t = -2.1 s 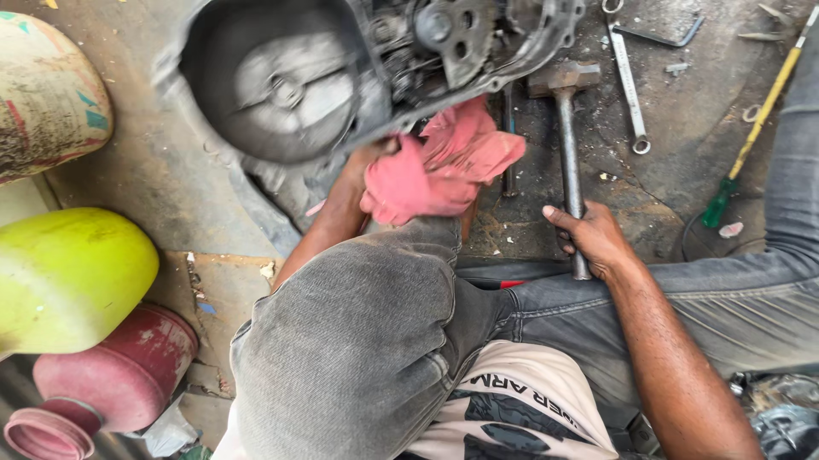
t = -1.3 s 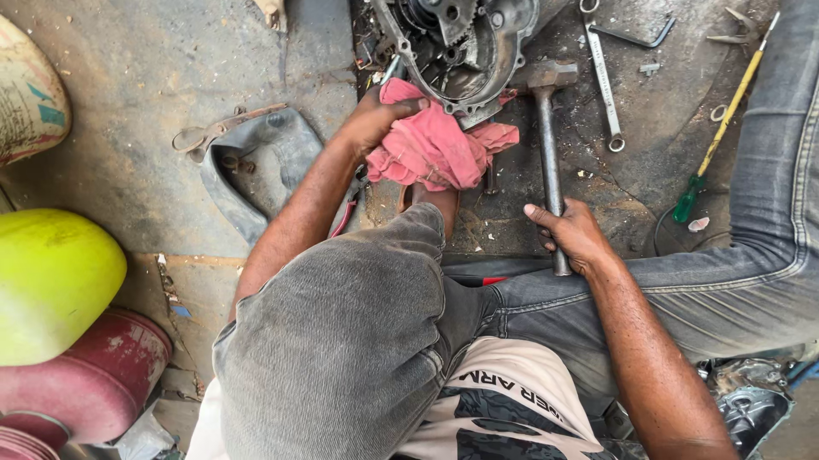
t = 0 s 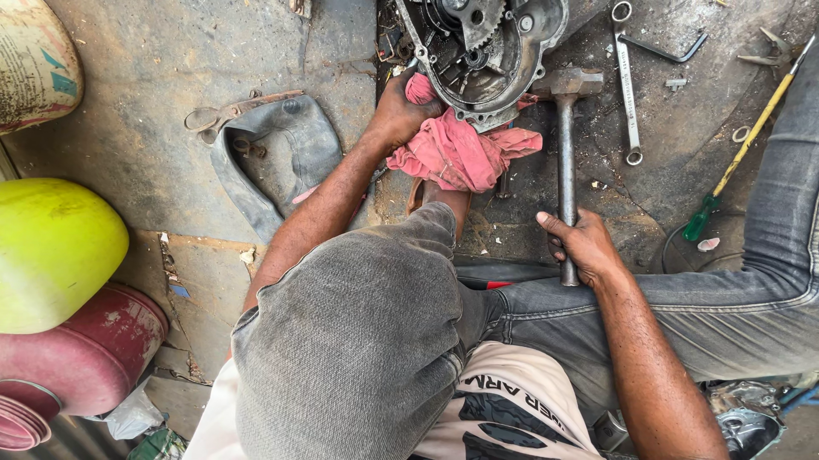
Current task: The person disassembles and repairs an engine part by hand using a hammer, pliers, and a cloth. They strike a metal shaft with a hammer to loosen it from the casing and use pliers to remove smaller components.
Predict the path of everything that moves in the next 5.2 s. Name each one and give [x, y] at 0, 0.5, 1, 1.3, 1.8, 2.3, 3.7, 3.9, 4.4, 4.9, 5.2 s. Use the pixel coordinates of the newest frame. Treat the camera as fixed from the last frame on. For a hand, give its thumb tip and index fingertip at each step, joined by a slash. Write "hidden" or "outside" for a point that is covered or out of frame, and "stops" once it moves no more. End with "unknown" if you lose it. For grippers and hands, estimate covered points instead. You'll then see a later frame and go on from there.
pink cloth: [457, 147] [458, 145] [459, 142] [461, 140] [461, 136] [446, 130] [430, 75] [432, 77] [435, 77] [434, 84] [432, 85]
metal engine casing: [484, 51] [487, 47] [485, 39] [479, 23] [477, 19] [470, 24] [537, 33] [538, 37] [538, 45] stops
left hand: [449, 104]/[427, 64] [448, 101]/[428, 61] [447, 98]/[431, 57] [447, 95]/[432, 56] [446, 93]/[431, 54] [428, 86]/[394, 49] [431, 61]/[440, 39] [436, 59]/[442, 41] [439, 80]/[440, 29] [434, 83]/[428, 51] [432, 82]/[427, 58]

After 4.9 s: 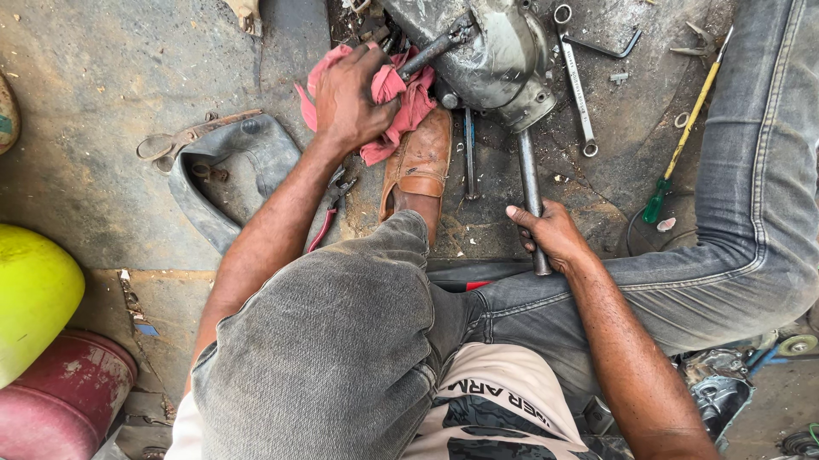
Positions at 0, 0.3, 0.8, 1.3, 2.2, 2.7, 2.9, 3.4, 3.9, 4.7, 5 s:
pink cloth: [390, 96] [389, 98] [418, 99] [431, 72] outside outside outside [337, 4] [346, 7] [361, 46] [362, 84]
metal engine casing: [484, 54] [485, 54] [518, 8] outside outside stops
steel-handled hammer: [527, 169] [526, 168] [526, 158] [520, 152] [518, 143] [520, 140] [519, 137] [520, 122] [516, 119] [503, 97] [503, 97]
left hand: [390, 95]/[381, 63] [389, 94]/[381, 70] [419, 64]/[419, 47] [425, 50]/[438, 16] outside [382, 12]/outside [409, 42]/outside [426, 50]/[423, 15] [419, 69]/[412, 50] [396, 143]/[404, 126] [350, 138]/[361, 114]
right hand: [508, 210]/[519, 215] [507, 210]/[517, 215] [505, 209]/[516, 215] [502, 202]/[513, 209] [499, 197]/[506, 203] [501, 195]/[510, 202] [503, 191]/[514, 199] [504, 172]/[517, 180] [508, 176]/[535, 163] outside/[415, 2] outside

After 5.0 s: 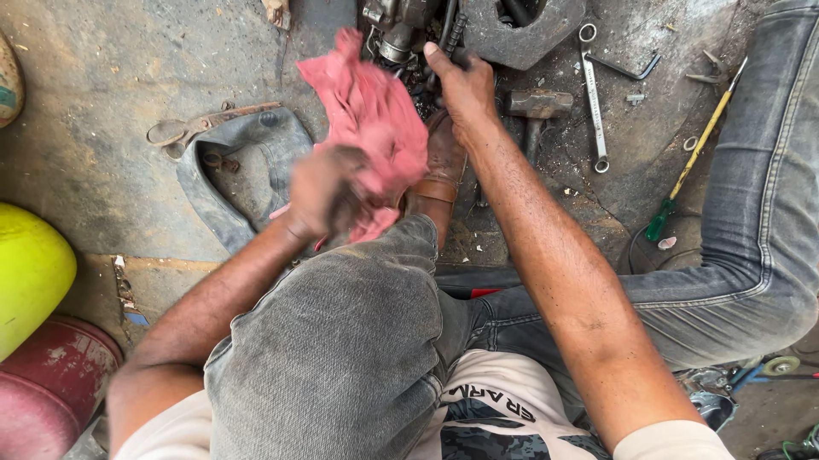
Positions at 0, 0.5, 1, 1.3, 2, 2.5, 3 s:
pink cloth: [369, 128] [401, 76] [409, 64] [404, 75] [416, 86] [400, 70] [385, 86]
metal engine casing: [403, 26] hidden hidden hidden hidden [424, 21] [401, 19]
left hand: [351, 186]/[366, 162] [432, 7]/[400, 5] [435, 15]/outside [427, 40]/outside [442, 48]/outside [436, 45]/outside [373, 47]/[325, 8]
right hand: [411, 19]/[452, 28] outside [442, 0]/outside [434, 32]/[435, 16] [459, 38]/[499, 40] [443, 39]/[479, 37] [434, 45]/[495, 39]

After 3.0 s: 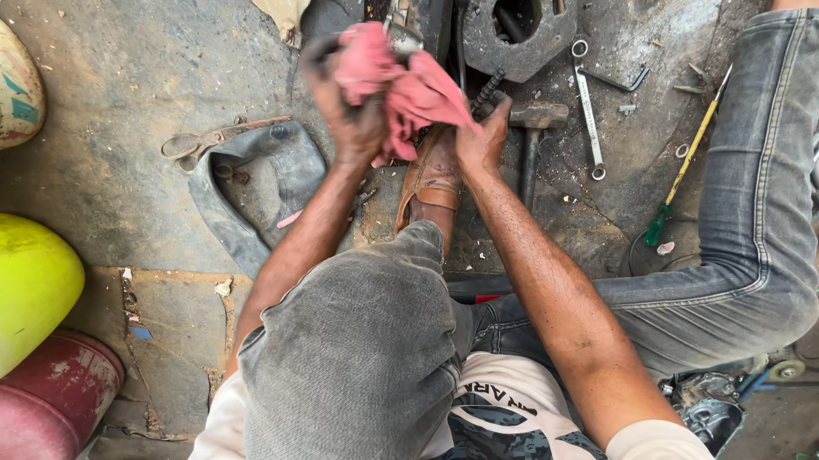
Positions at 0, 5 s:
right hand: [447, 50]/[505, 45] [480, 66]/[532, 63]

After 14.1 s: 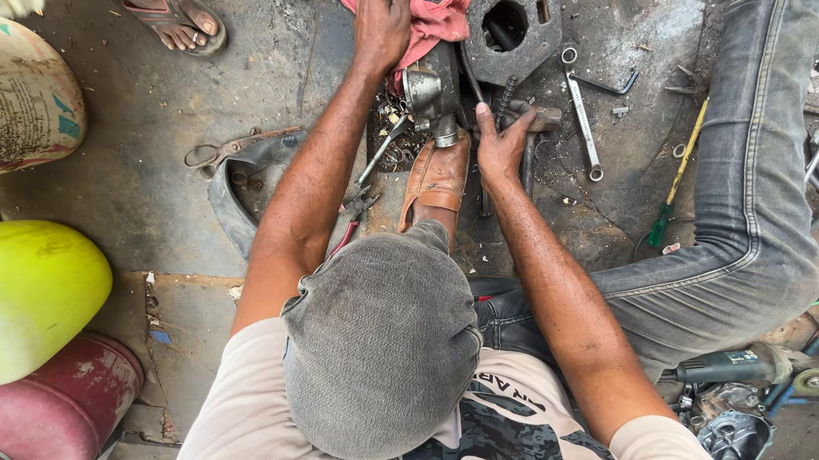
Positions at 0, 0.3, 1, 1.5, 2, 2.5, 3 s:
blue-marked steel chisel: [485, 202] [485, 202] [485, 202] [485, 202] [485, 202] [488, 166] [514, 200]
right hand: [469, 55]/[515, 52] [472, 57]/[516, 55] [475, 65]/[516, 63] [476, 77]/[515, 76] [502, 115]/[521, 109] [476, 199]/[507, 172] [522, 231]/[543, 229]

